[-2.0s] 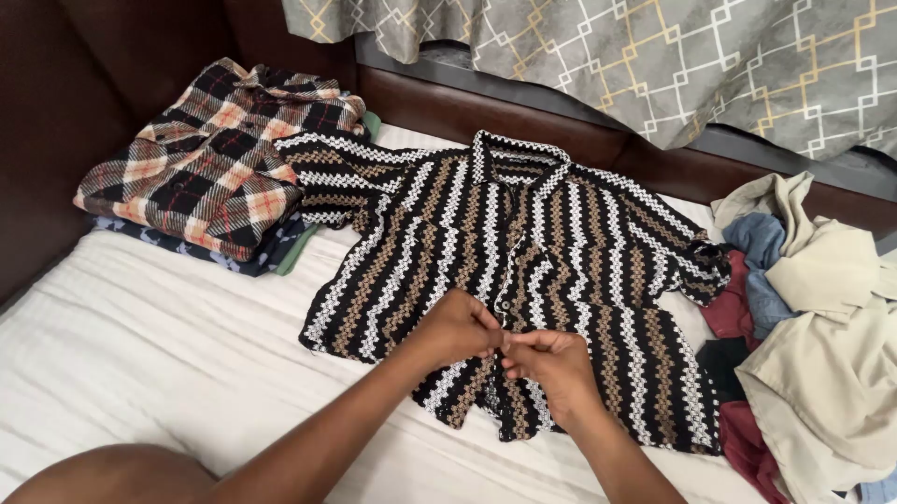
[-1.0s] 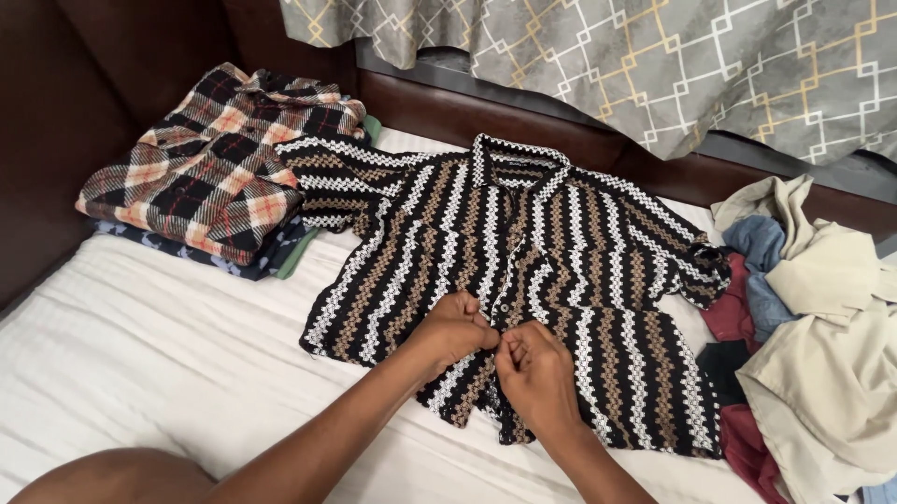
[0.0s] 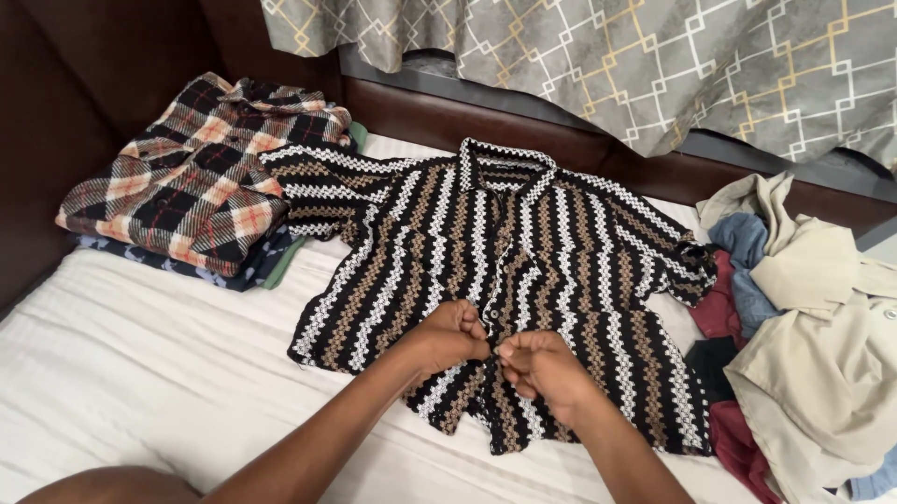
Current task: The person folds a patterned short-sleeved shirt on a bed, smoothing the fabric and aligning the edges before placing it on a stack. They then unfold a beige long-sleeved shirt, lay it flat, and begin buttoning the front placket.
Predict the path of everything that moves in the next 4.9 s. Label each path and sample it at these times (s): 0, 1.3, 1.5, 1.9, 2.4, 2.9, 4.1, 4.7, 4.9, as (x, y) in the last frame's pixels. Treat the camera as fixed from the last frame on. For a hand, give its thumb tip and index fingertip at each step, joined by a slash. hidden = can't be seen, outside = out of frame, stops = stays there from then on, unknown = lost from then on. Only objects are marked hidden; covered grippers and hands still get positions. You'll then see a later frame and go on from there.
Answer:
black, white and brown striped short-sleeved shirt: (496, 290) (500, 276) (503, 261) (503, 211) (626, 41) outside outside outside outside
left hand: (484, 351)/(474, 329) (421, 171)/(418, 156) (414, 159)/(413, 152) (396, 55)/(387, 36) outside outside unknown
right hand: (502, 347)/(503, 360) (602, 194)/(610, 181) (605, 194)/(603, 176) (693, 127)/(703, 116) outside unknown

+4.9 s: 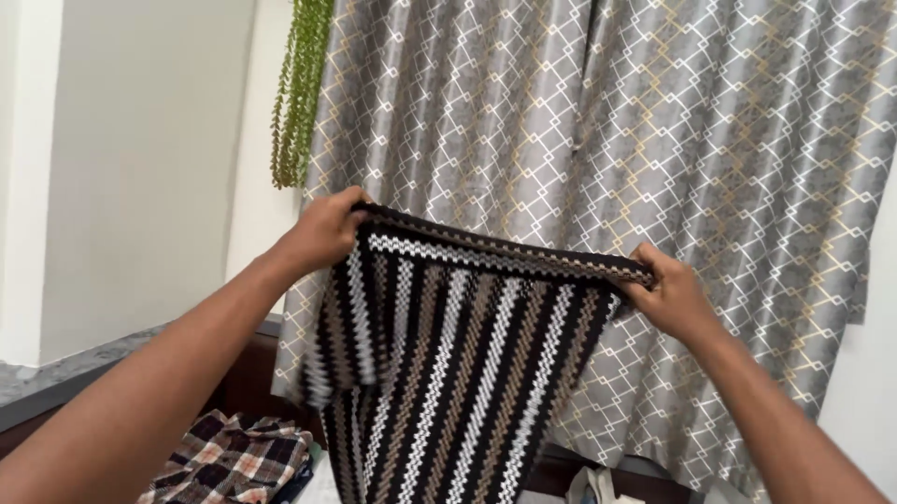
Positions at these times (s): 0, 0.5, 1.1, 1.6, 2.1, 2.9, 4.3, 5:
black, white and brown striped short-sleeved shirt: (455, 375) (475, 401) (486, 352) (525, 347) (480, 413) outside outside outside
left hand: (361, 210)/(366, 202) (345, 253)/(360, 244) (396, 198)/(381, 188) (465, 214)/(446, 211) (327, 332)/(325, 357) outside (346, 450)/(333, 445) (366, 436)/(360, 420)
right hand: (623, 279)/(634, 273) (625, 318)/(625, 311) (662, 278)/(648, 295) (715, 273)/(706, 265) (491, 287)/(507, 272) outside/(361, 478) (554, 500)/(559, 497) (528, 488)/(534, 475)

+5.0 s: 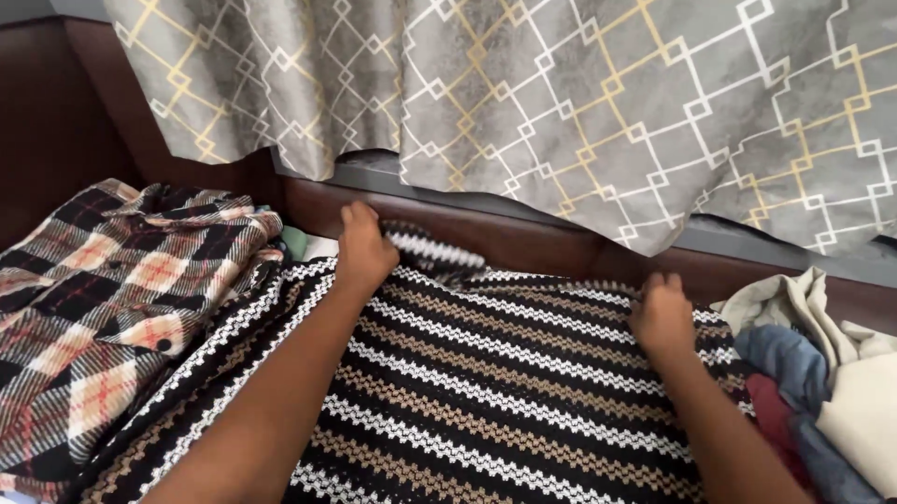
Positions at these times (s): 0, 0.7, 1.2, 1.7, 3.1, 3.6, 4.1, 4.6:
black, white and brown striped short-sleeved shirt: (491, 399) (501, 422) (501, 422) (501, 422) (499, 438) (498, 444) (506, 458) (492, 451)
left hand: (380, 238)/(367, 215) (445, 376)/(441, 332) outside/(432, 454) outside (244, 498)/(247, 425) (214, 455)/(210, 459) (240, 467)/(224, 434) outside/(328, 488)
right hand: (635, 305)/(649, 288) (591, 433)/(624, 386) outside/(532, 503) outside outside (394, 501)/(400, 474) outside/(400, 462) outside

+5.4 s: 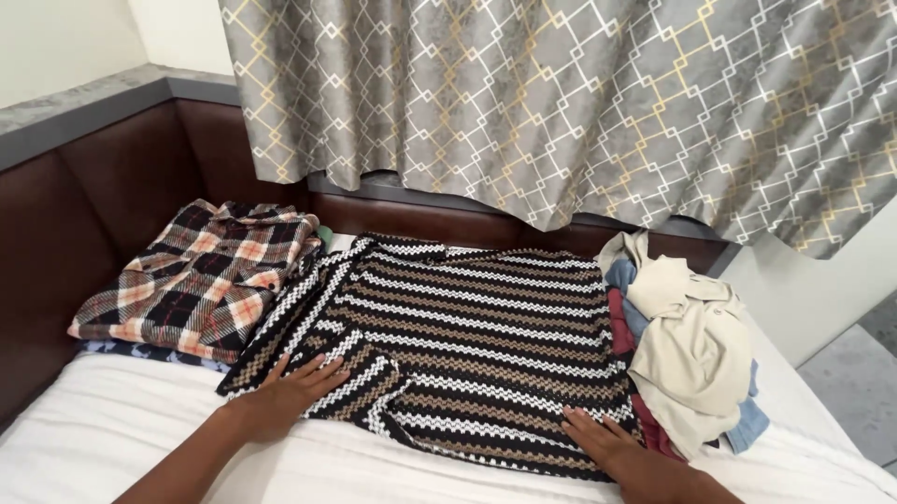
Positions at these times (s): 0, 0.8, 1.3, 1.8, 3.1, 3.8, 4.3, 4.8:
black, white and brown striped short-sleeved shirt: (462, 350) (468, 364) (450, 328) (435, 311) (447, 323) (445, 326) (437, 328) (432, 323)
left hand: (290, 409)/(350, 371) (297, 436)/(339, 392) (379, 271)/(385, 239) (370, 218)/(373, 209) (325, 250)/(334, 234) (373, 259)/(364, 272) (348, 241)/(316, 225) (357, 252)/(359, 232)
right hand: (623, 480)/(565, 425) (621, 476)/(584, 442) (476, 285)/(471, 280) (464, 251)/(472, 252) (428, 259)/(431, 270) (425, 266)/(432, 268) (423, 279)/(427, 267) (416, 273)/(429, 263)

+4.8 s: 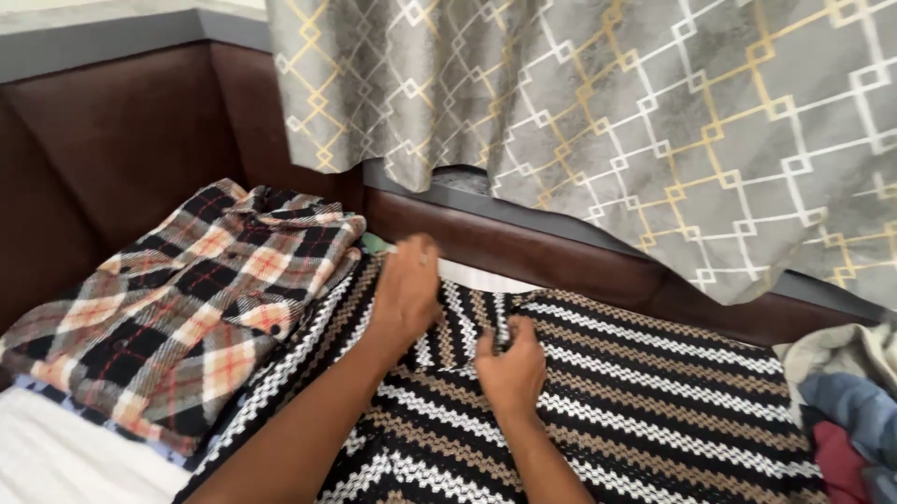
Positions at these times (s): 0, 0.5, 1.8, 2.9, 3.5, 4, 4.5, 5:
black, white and brown striped short-sleeved shirt: (505, 420) (536, 437) outside outside outside stops
left hand: (412, 286)/(419, 258) (495, 343)/(507, 319) (387, 362)/(408, 338) (468, 384)/(491, 367) (430, 327)/(416, 325) (521, 374)/(527, 352) (450, 340)/(441, 299) outside
right hand: (491, 335)/(512, 319) (709, 381)/(730, 348) outside/(799, 494) (735, 494)/(756, 495) (733, 452)/(763, 419) (677, 433)/(694, 414) (710, 456)/(774, 434) outside

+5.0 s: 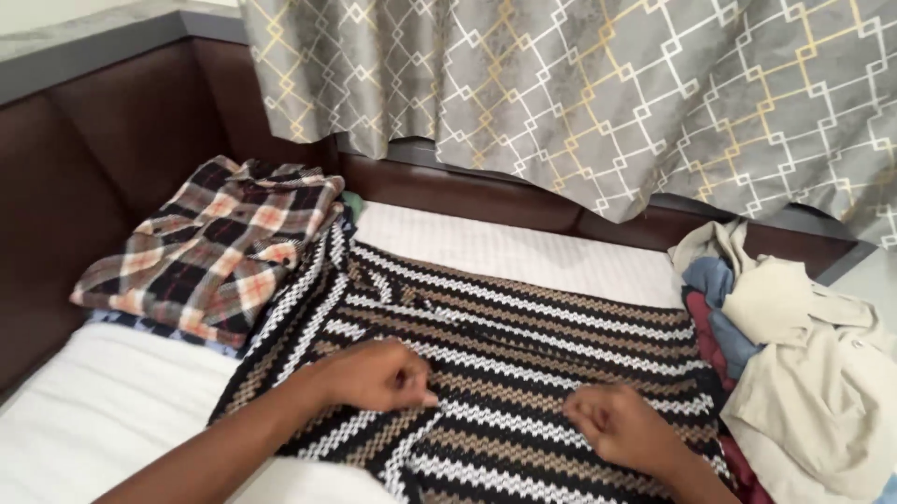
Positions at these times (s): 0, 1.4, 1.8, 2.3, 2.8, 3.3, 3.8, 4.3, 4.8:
black, white and brown striped short-sleeved shirt: (484, 375) (476, 346) stops
left hand: (430, 408)/(404, 401) (404, 352)/(386, 340) (399, 323)/(374, 319) (399, 335)/(370, 332) (384, 329)/(364, 319) (442, 383)/(452, 345) (361, 349)/(364, 331) (355, 340)/(355, 330) (493, 355)/(512, 349)
right hand: (569, 417)/(569, 415) (625, 381)/(641, 378) (633, 380)/(674, 379) (648, 400)/(670, 360) (690, 397)/(681, 358) (585, 390)/(607, 346) (603, 389)/(622, 347) (601, 390)/(619, 346) (650, 391)/(658, 396)

